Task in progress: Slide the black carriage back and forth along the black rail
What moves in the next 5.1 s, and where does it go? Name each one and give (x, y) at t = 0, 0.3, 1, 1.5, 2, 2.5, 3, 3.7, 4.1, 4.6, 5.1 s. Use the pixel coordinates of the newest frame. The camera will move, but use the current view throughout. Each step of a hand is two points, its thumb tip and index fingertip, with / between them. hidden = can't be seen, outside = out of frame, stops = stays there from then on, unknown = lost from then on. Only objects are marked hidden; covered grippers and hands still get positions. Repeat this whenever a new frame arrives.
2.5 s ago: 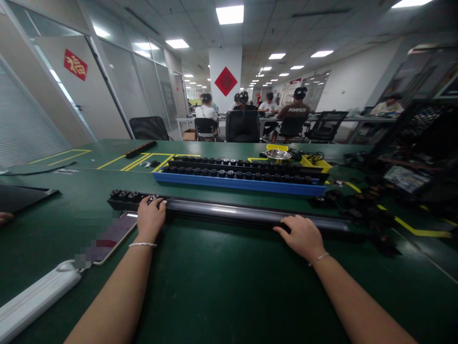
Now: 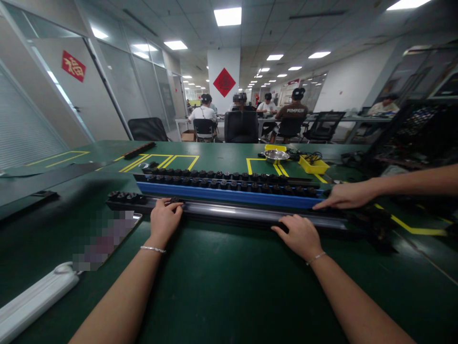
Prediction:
small black carriage block: (175, 202) (179, 202) (189, 203) (196, 203) (200, 204) (205, 205) (211, 206) (217, 207) (219, 207) (225, 208) (229, 208)
left hand: (179, 206)/(181, 204) (184, 207)/(187, 204) (191, 209)/(193, 206) (198, 211)/(202, 208) (201, 213)/(205, 209) (204, 214)/(209, 210) (206, 216)/(212, 209) (209, 221)/(212, 206) (210, 223)/(215, 209) (217, 228)/(221, 211) (220, 231)/(225, 211)
right hand: (274, 226)/(280, 226) (274, 226)/(280, 226) (274, 226)/(280, 225) (274, 225)/(280, 225) (274, 225)/(280, 224) (274, 225)/(280, 224) (274, 225)/(280, 224) (274, 225)/(280, 224) (274, 225)/(279, 224) (273, 225)/(279, 223) (266, 222)/(264, 216)

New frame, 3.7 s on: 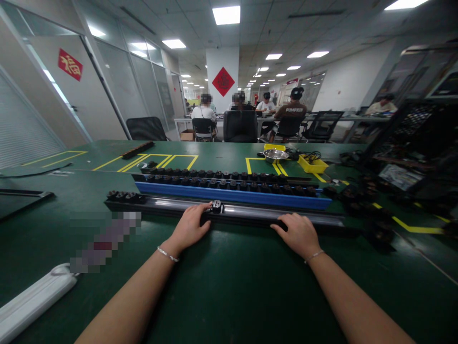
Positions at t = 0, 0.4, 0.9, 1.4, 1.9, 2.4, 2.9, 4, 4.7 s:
small black carriage block: (216, 206) (218, 206) (224, 208) (228, 208) (231, 207) (236, 208) (242, 208) (250, 208) (253, 209)
left hand: (208, 221)/(212, 206) (209, 223)/(214, 209) (216, 228)/(220, 211) (220, 231)/(225, 210) (220, 231)/(227, 211) (222, 231)/(229, 212) (222, 226)/(226, 209) (211, 216)/(217, 214) (212, 216)/(216, 214)
right hand: (273, 224)/(279, 223) (273, 224)/(279, 224) (273, 224)/(278, 223) (265, 221)/(263, 215) (234, 213)/(235, 202) (232, 210)/(235, 202) (238, 210)/(239, 203) (246, 211)/(247, 204) (249, 211)/(251, 204)

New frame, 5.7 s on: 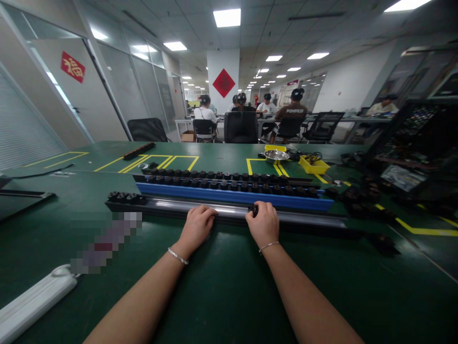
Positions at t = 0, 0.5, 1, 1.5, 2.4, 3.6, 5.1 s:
small black carriage block: (256, 210) (258, 211) (260, 211) (264, 211) (270, 211) (280, 212) (291, 213)
right hand: (253, 212)/(255, 206) (255, 212)/(256, 206) (257, 212)/(257, 207) (260, 213)/(261, 206) (267, 213)/(268, 206) (277, 214)/(278, 207) (286, 215)/(289, 209)

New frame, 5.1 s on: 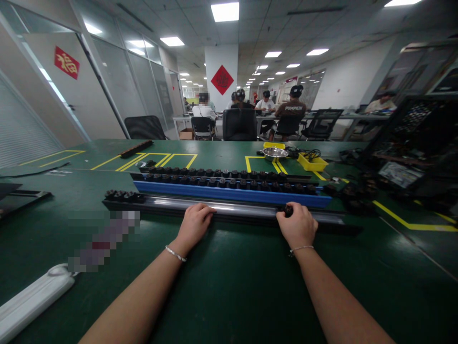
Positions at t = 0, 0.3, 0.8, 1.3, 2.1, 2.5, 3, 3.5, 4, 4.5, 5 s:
small black carriage block: (289, 210) (292, 211) (297, 211) (301, 211) (310, 212) (314, 212) (318, 214) (322, 214) (326, 214) (331, 215) (338, 215)
right hand: (284, 212)/(288, 206) (287, 213)/(289, 206) (292, 213)/(295, 206) (295, 213)/(299, 207) (303, 213)/(308, 208) (307, 213)/(312, 208) (309, 215)/(313, 207) (314, 214)/(319, 209) (318, 214)/(323, 209) (323, 215)/(328, 209) (329, 215)/(336, 211)

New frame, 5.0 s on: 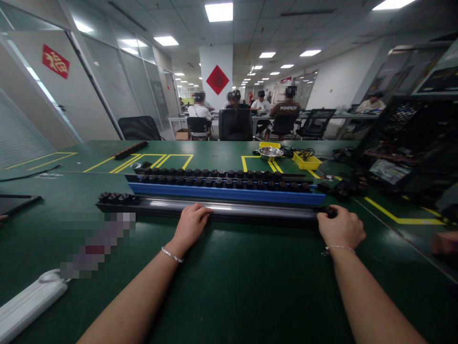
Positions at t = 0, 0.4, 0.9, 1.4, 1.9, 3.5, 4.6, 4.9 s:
small black carriage block: (332, 212) (336, 213) (340, 213) (343, 214) (348, 214) (365, 218) hidden hidden
left hand: (208, 215)/(212, 212) (207, 214)/(213, 212) (207, 214)/(212, 212) (207, 215)/(213, 212) (207, 214)/(212, 212) (206, 214)/(212, 212) (204, 212)/(208, 208) (159, 198)/(152, 190)
right hand: (323, 212)/(330, 208) (326, 213)/(333, 209) (331, 213)/(338, 209) (334, 213)/(341, 210) (339, 212)/(346, 210) (354, 217)/(362, 211) unknown

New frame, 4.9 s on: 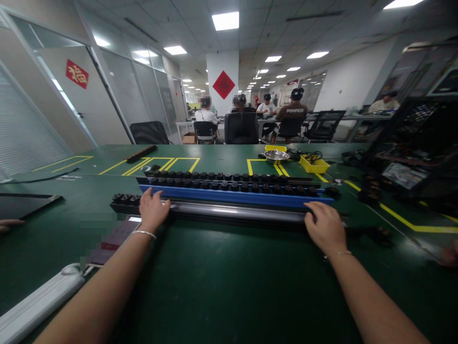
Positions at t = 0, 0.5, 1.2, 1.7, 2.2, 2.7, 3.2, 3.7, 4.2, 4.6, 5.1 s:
small black carriage block: (138, 200) (139, 198) (145, 199) (156, 201) (157, 199) (160, 198) (164, 199) (169, 199) (175, 200) (178, 200) (185, 201)
left hand: (168, 200)/(161, 192) (147, 201)/(142, 194) (158, 202)/(148, 194) (164, 202)/(154, 195) (164, 202)/(159, 196) (164, 201)/(157, 194) (169, 201)/(162, 195) (174, 201)/(168, 196) (178, 202)/(173, 196) (182, 203)/(177, 196) (188, 204)/(184, 197)
right hand: (312, 214)/(306, 205) (301, 215)/(293, 209) stops

